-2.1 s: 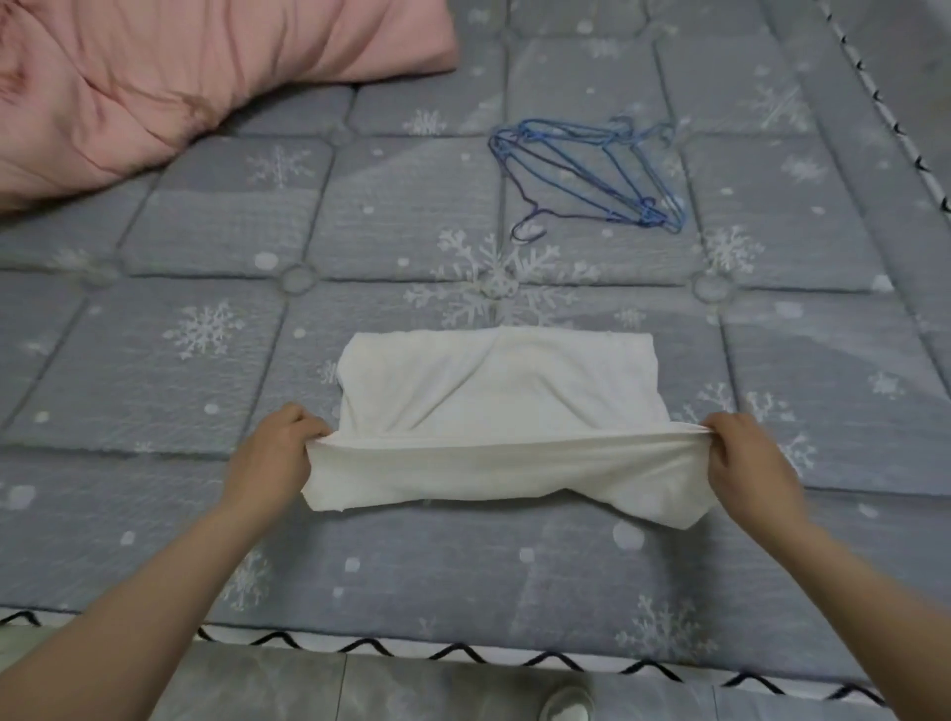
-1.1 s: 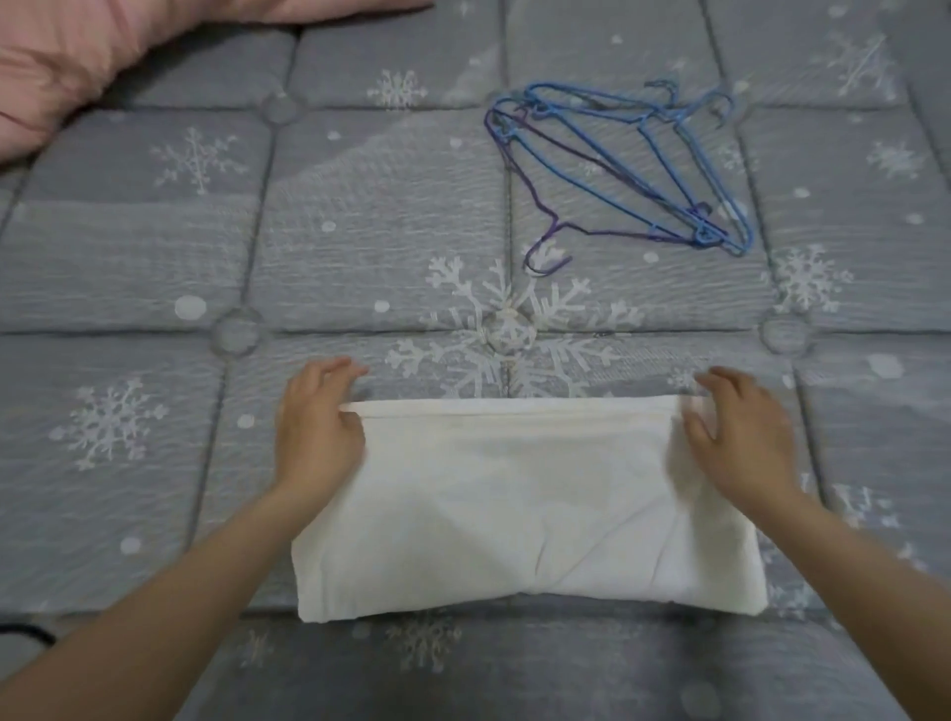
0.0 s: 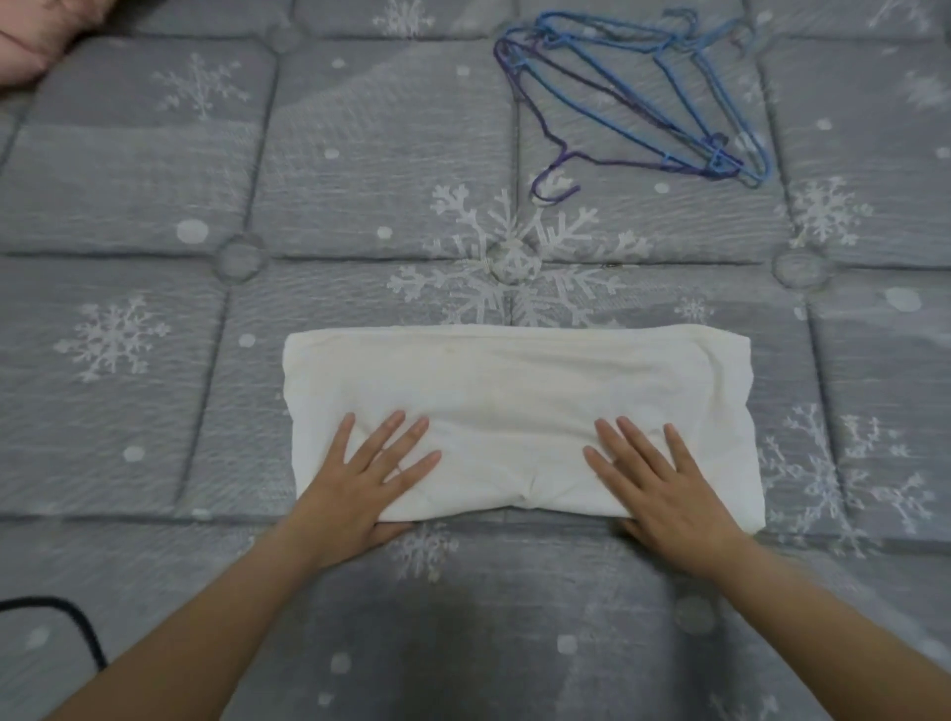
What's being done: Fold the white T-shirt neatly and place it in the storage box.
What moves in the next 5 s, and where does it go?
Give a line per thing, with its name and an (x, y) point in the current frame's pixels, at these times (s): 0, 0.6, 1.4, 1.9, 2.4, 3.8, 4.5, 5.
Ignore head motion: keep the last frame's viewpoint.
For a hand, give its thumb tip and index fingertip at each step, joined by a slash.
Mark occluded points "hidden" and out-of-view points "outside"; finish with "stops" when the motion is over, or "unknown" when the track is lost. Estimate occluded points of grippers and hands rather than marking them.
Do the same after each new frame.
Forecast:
white T-shirt: (520, 422) (519, 424) (527, 431) (537, 426) (542, 423) (546, 135) (501, 367) (504, 373)
left hand: (420, 515)/(432, 447) (301, 482)/(375, 455) (429, 489)/(443, 426) (506, 381)/(505, 328) (525, 372)/(506, 365) (439, 139)/(422, 179) (423, 363)/(412, 382) (479, 272)/(436, 258)
right hand: (622, 520)/(592, 444) (754, 516)/(666, 448) (637, 510)/(629, 473) (541, 491)/(530, 513) (541, 479)/(541, 475) (672, 130)/(661, 150) (604, 393)/(618, 405) (584, 282)/(615, 291)

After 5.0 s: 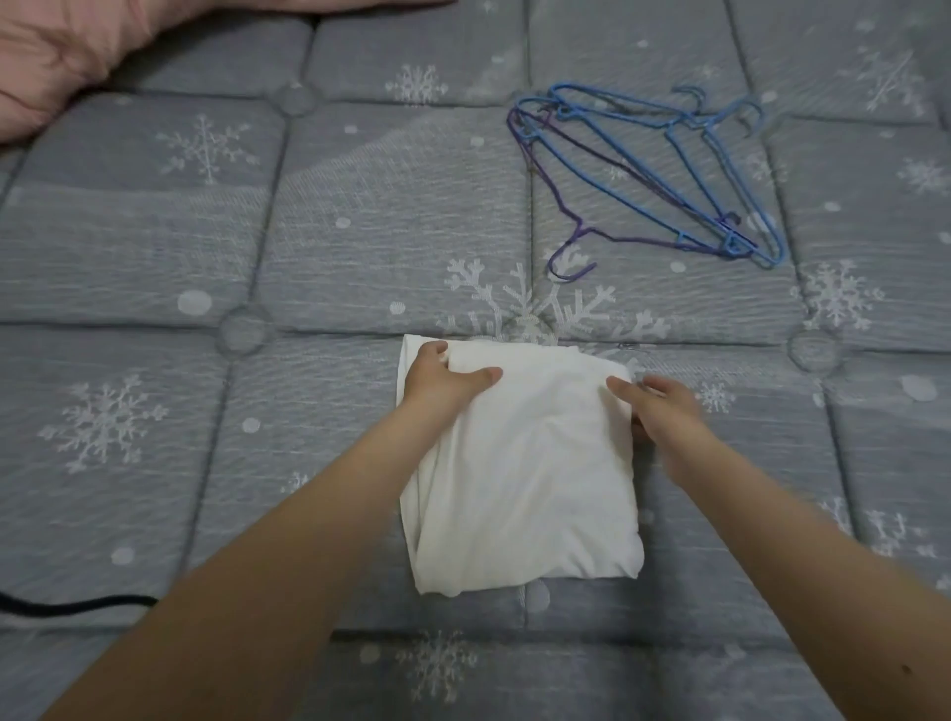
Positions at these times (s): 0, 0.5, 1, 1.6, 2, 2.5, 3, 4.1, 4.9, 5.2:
white T-shirt: (523, 467) (519, 464) (516, 464) (499, 433) (498, 437) (498, 441) (506, 452) (635, 295) hidden hidden
left hand: (500, 366)/(452, 343) (480, 384)/(462, 340) (513, 435)/(514, 379) (441, 350)/(419, 336) (428, 344)/(432, 351) (464, 473)/(446, 485) (441, 502)/(410, 490) (544, 256)/(530, 233) unknown
right hand: (606, 375)/(634, 378) (616, 387)/(578, 368) (612, 396)/(603, 394) (566, 344)/(570, 346) (559, 369)/(563, 394) (556, 470)/(588, 484) (592, 486)/(610, 495) (708, 280)/(720, 261) unknown

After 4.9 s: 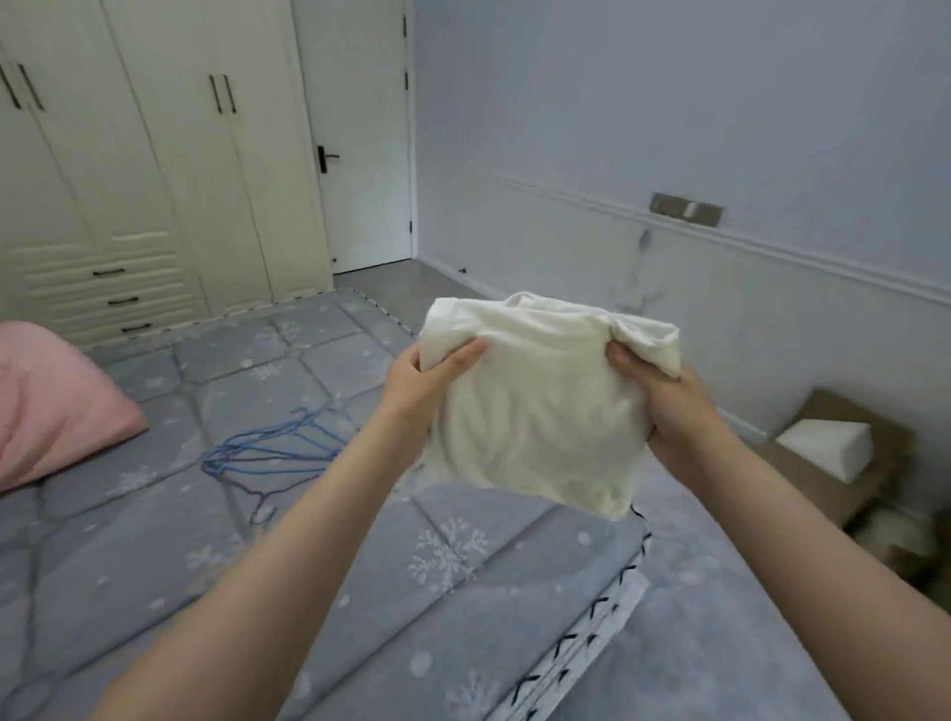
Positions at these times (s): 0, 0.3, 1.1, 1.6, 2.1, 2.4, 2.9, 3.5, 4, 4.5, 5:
white T-shirt: (544, 401) outside hidden hidden hidden hidden hidden hidden hidden hidden hidden
left hand: (492, 348)/(477, 342) outside unknown
right hand: (603, 347)/(602, 335) outside unknown

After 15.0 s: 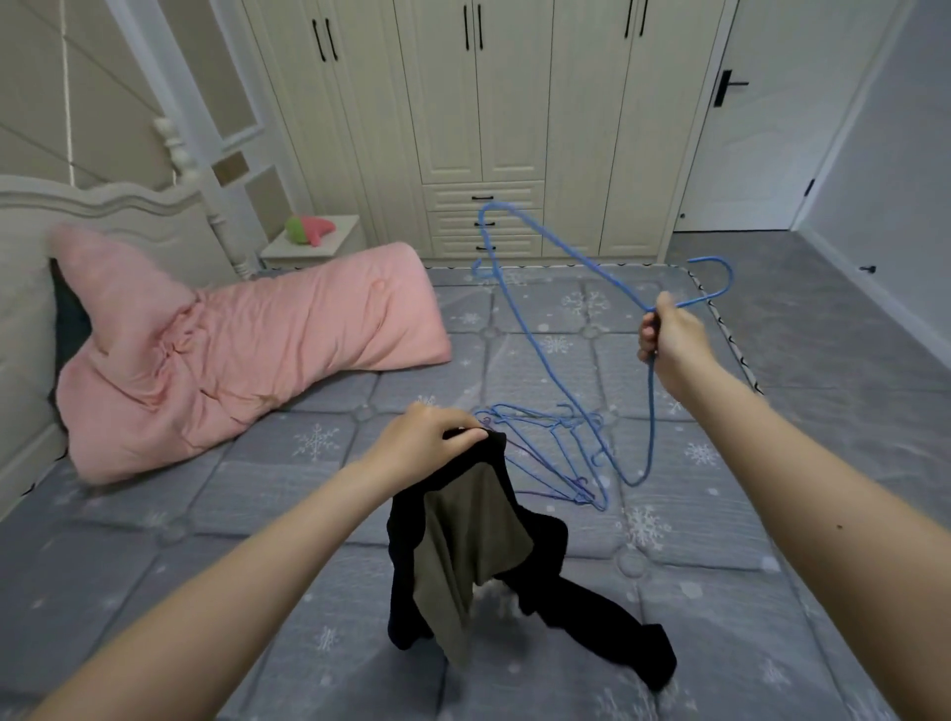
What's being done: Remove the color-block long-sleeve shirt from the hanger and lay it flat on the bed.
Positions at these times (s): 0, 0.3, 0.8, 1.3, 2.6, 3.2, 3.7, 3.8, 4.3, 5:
black and beige long-sleeve shirt: (475, 543) (463, 540) (453, 522) (456, 504) outside hidden hidden hidden outside hidden
blue clothes hanger: (600, 330) (581, 427) (527, 432) hidden hidden hidden hidden hidden hidden hidden
left hand: (481, 432)/(481, 431) (478, 441)/(478, 441) (467, 430)/(470, 429) (463, 392)/(464, 396) unknown
right hand: (662, 298)/(652, 317) (590, 387)/(588, 407) (558, 403)/(592, 408) (491, 482)/(480, 461) outside unknown

